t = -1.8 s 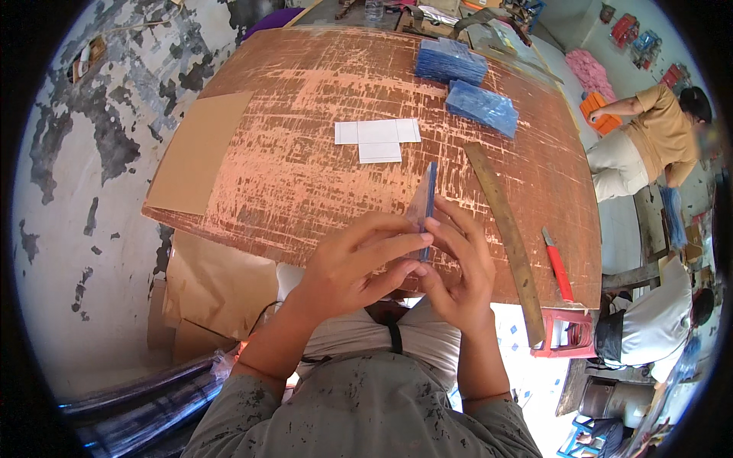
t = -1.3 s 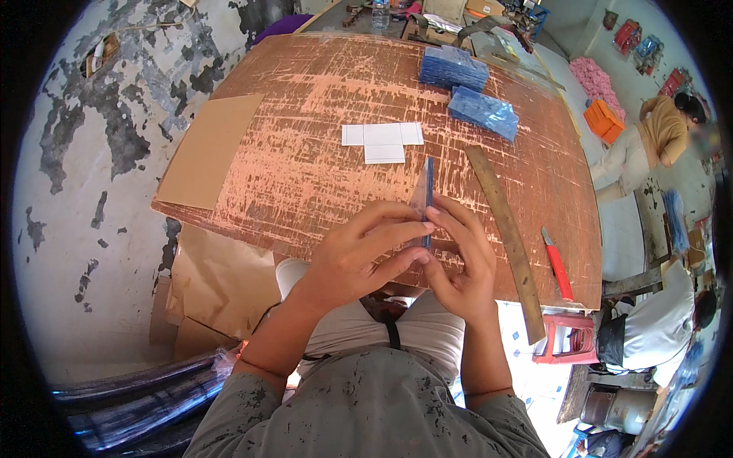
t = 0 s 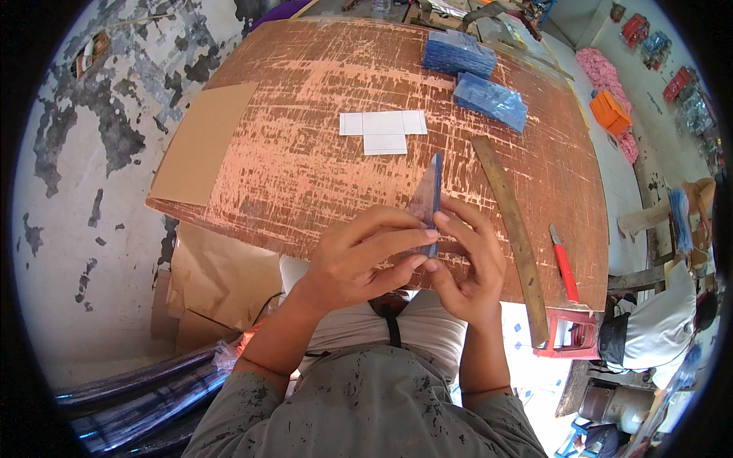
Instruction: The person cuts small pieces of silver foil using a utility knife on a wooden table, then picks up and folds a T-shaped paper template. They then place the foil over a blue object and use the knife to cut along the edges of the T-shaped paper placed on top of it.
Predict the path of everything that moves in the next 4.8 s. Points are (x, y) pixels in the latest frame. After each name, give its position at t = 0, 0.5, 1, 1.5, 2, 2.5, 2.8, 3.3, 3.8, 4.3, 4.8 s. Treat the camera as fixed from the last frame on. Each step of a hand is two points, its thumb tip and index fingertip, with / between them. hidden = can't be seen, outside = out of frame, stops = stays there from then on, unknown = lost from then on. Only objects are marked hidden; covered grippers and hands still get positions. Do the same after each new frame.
translucent silvery sheet stack: (429, 204) (429, 207) (430, 210) (429, 207) (428, 209) (425, 204) (416, 205) (375, 212) (349, 220) (352, 224) (355, 224)
translucent silvery sheet stack: (436, 204) (435, 206) (438, 207) (439, 203) (441, 207) (438, 210) (438, 211) (457, 218) (460, 232) (452, 238) (450, 238)
left hand: (419, 254)/(432, 233) (422, 255)/(423, 223) (422, 259)/(432, 222) (431, 258)/(434, 220) (420, 264)/(440, 235) (413, 260)/(436, 237) (403, 257)/(422, 234) (347, 251)/(343, 230) (304, 229)/(294, 212) (309, 237)/(304, 213) (321, 239)/(312, 219)
right hand: (424, 258)/(436, 214) (426, 258)/(440, 210) (421, 262)/(443, 214) (438, 264)/(453, 228) (460, 260)/(455, 242) (457, 258)/(444, 238) (463, 259)/(452, 239) (503, 255)/(491, 242) (497, 257)/(510, 244) (482, 275)/(496, 252) (478, 279)/(486, 253)

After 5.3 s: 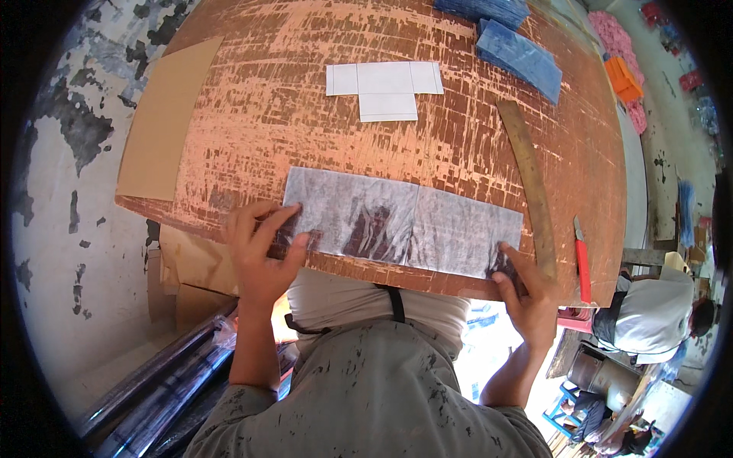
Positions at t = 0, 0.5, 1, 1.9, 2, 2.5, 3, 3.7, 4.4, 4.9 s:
translucent silvery sheet stack: (350, 215) (350, 216) (350, 216) (350, 216) (350, 216) (349, 214) (347, 215) (349, 216) (334, 211) (331, 210)
left hand: (304, 236)/(292, 209) (200, 184)/(199, 168) (199, 186)/(200, 173) (212, 183)/(210, 168) (230, 189)/(225, 170) (293, 211)/(284, 182) (291, 213)/(285, 185) (302, 218)/(277, 171) (328, 251)/(314, 176) (325, 256)/(311, 190)
right hand: (494, 282)/(504, 251) (523, 260)/(532, 242) (522, 258)/(527, 245) (517, 256)/(527, 241) (516, 255)/(527, 241) (510, 256)/(527, 238) (504, 259)/(525, 238) (502, 259)/(527, 238) (508, 255)/(526, 231) (499, 257)/(523, 227)

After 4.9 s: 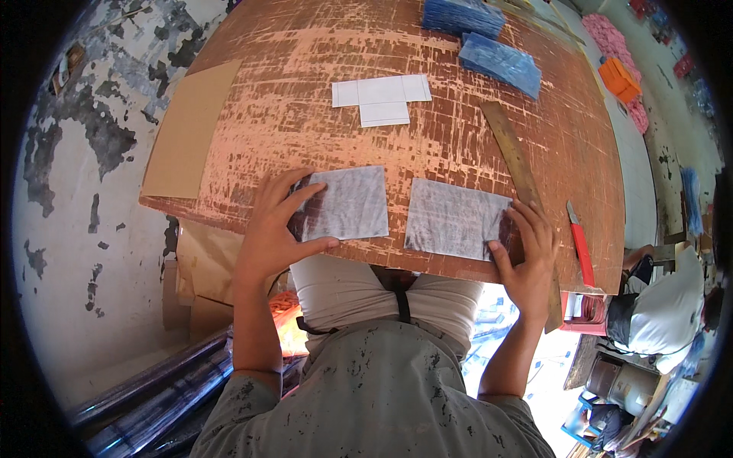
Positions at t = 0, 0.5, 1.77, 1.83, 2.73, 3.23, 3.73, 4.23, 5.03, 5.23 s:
translucent silvery sheet stack: (338, 204) (345, 205) (408, 202) (408, 202) (408, 202) (407, 204) (405, 208) (406, 211) stops
translucent silvery sheet stack: (458, 220) (457, 221) (561, 188) stops
white T-shaped paper template: (383, 96) (383, 96) (380, 97) (381, 96) (409, 196) (407, 197) (405, 199) (407, 200) stops
red utility knife: (580, 244) (580, 244) (582, 242) (583, 243) (548, 232) (443, 210) (446, 210) (446, 215) (451, 219) (452, 219)
left hand: (333, 246)/(320, 186) (342, 246)/(329, 183) (372, 123)/(370, 89) (372, 117)/(366, 79) (380, 190)/(387, 168) (394, 250)/(385, 205) stops
right hand: (494, 243)/(513, 211) (469, 259)/(492, 196) (584, 256)/(591, 246) (582, 259)/(591, 247) (536, 255)/(540, 235) (462, 237)/(455, 198) (462, 237)/(454, 200) (459, 242)/(455, 198) stops

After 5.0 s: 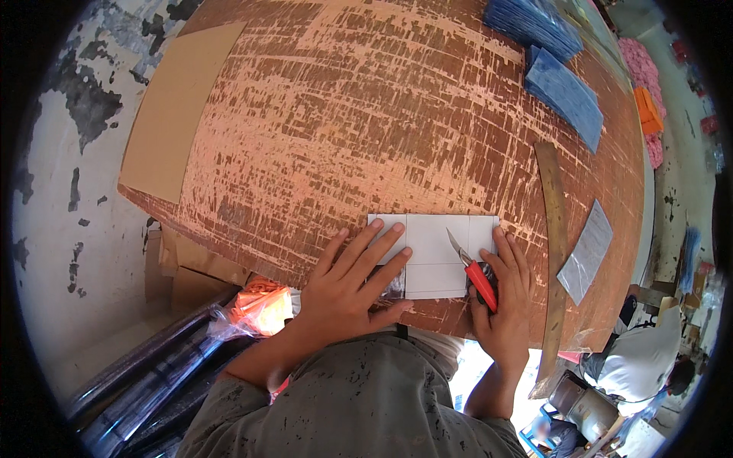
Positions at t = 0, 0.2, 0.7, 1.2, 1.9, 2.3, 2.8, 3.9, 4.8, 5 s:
red utility knife: (475, 274) (477, 274) (475, 274) (473, 274) (469, 271) (472, 264) (474, 257) (502, 299) (467, 308) (467, 306)
left hand: (408, 302)/(405, 252) (409, 302)/(405, 252) (408, 300)/(404, 250) (408, 302)/(404, 251) (405, 298)/(400, 251) (407, 288)/(414, 246) (408, 271)/(437, 240) (432, 280)/(466, 247) stops
right hand: (482, 297)/(486, 253) (481, 297)/(486, 253) (479, 296)/(486, 253) (480, 297)/(487, 253) (475, 297)/(484, 253) (479, 294)/(487, 252) (478, 282)/(488, 250) (483, 330)/(508, 295) (452, 342)/(481, 300) (451, 344)/(480, 299)

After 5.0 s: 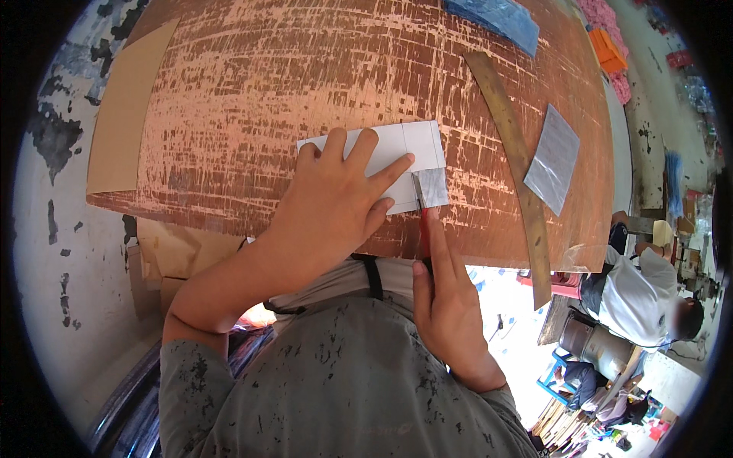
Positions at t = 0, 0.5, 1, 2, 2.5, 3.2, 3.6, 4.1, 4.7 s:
red utility knife: (425, 224) (424, 224) (424, 223) (426, 242) (429, 241) (425, 245) (426, 251) (436, 261) (493, 185)
right hand: (419, 272)/(436, 213) (419, 269)/(436, 211) (423, 272)/(435, 214) (428, 295)/(439, 238) (430, 292)/(442, 237) (423, 295)/(436, 236) (425, 299)/(437, 243) (429, 302)/(451, 245) (509, 202)/(492, 174)

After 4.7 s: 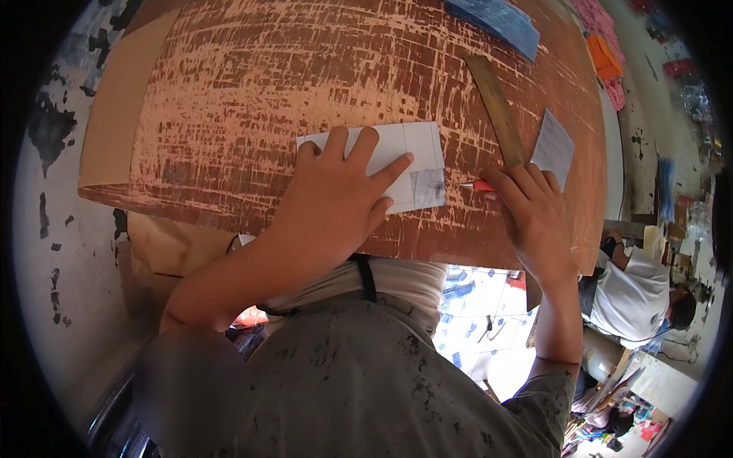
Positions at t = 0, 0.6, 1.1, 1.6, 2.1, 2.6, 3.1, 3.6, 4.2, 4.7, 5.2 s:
red utility knife: (490, 187) (464, 178) (463, 182) (465, 183) (471, 178) (479, 177) (490, 174) (509, 173) (412, 262) (404, 265) (410, 273)
left hand: (378, 198)/(407, 157) (376, 214)/(408, 165) (377, 215)/(406, 167) (375, 217)/(406, 169) (375, 216)/(404, 169) (375, 216)/(404, 169) (374, 211)/(403, 165) (379, 206)/(406, 161) (380, 194)/(405, 155) (330, 161)/(373, 156) (342, 159)/(377, 157)
right hand: (505, 204)/(490, 176) (487, 186)/(467, 161) (484, 188)/(464, 162) (486, 190)/(469, 164) (493, 185)/(475, 163) (499, 183)/(483, 161) (510, 179)/(491, 159) (522, 182)/(509, 159) (398, 276)/(410, 208) (388, 281)/(409, 206) (413, 289)/(413, 259)

